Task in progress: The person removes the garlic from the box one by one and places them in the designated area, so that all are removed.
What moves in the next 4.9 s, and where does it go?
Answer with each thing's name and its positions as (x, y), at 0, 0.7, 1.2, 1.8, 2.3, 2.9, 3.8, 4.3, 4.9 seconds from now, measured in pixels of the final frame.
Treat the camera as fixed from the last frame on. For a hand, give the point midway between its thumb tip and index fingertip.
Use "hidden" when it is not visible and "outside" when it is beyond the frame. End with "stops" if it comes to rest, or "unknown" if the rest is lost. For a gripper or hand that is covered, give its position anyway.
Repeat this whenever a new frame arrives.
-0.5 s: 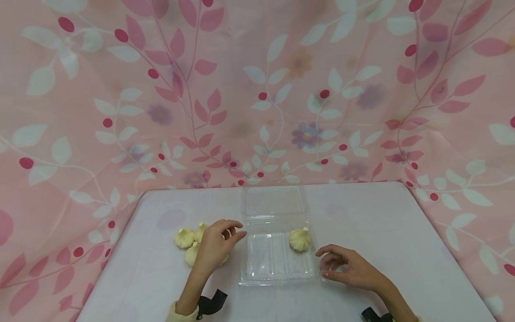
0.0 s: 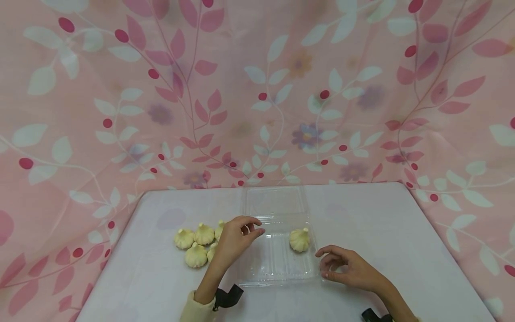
pale yellow garlic bulb: (299, 240) (299, 240) (299, 240) (299, 240) (300, 242) (301, 243) (300, 242) (294, 240) (281, 238)
left hand: (261, 230) (285, 228) (295, 227) (303, 230) (306, 233) (305, 234) (302, 232) (294, 230) (280, 227)

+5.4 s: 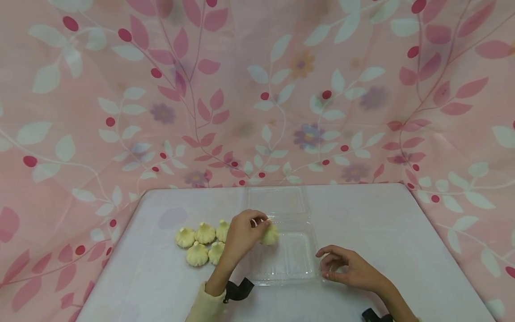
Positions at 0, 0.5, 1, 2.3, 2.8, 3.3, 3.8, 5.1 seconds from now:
pale yellow garlic bulb: (269, 234) (252, 234) (229, 231) (187, 235) (176, 235) (171, 242) (172, 252) (175, 257)
left hand: (267, 224) (249, 223) (225, 221) (178, 224) (165, 224) (160, 232) (163, 240) (169, 246)

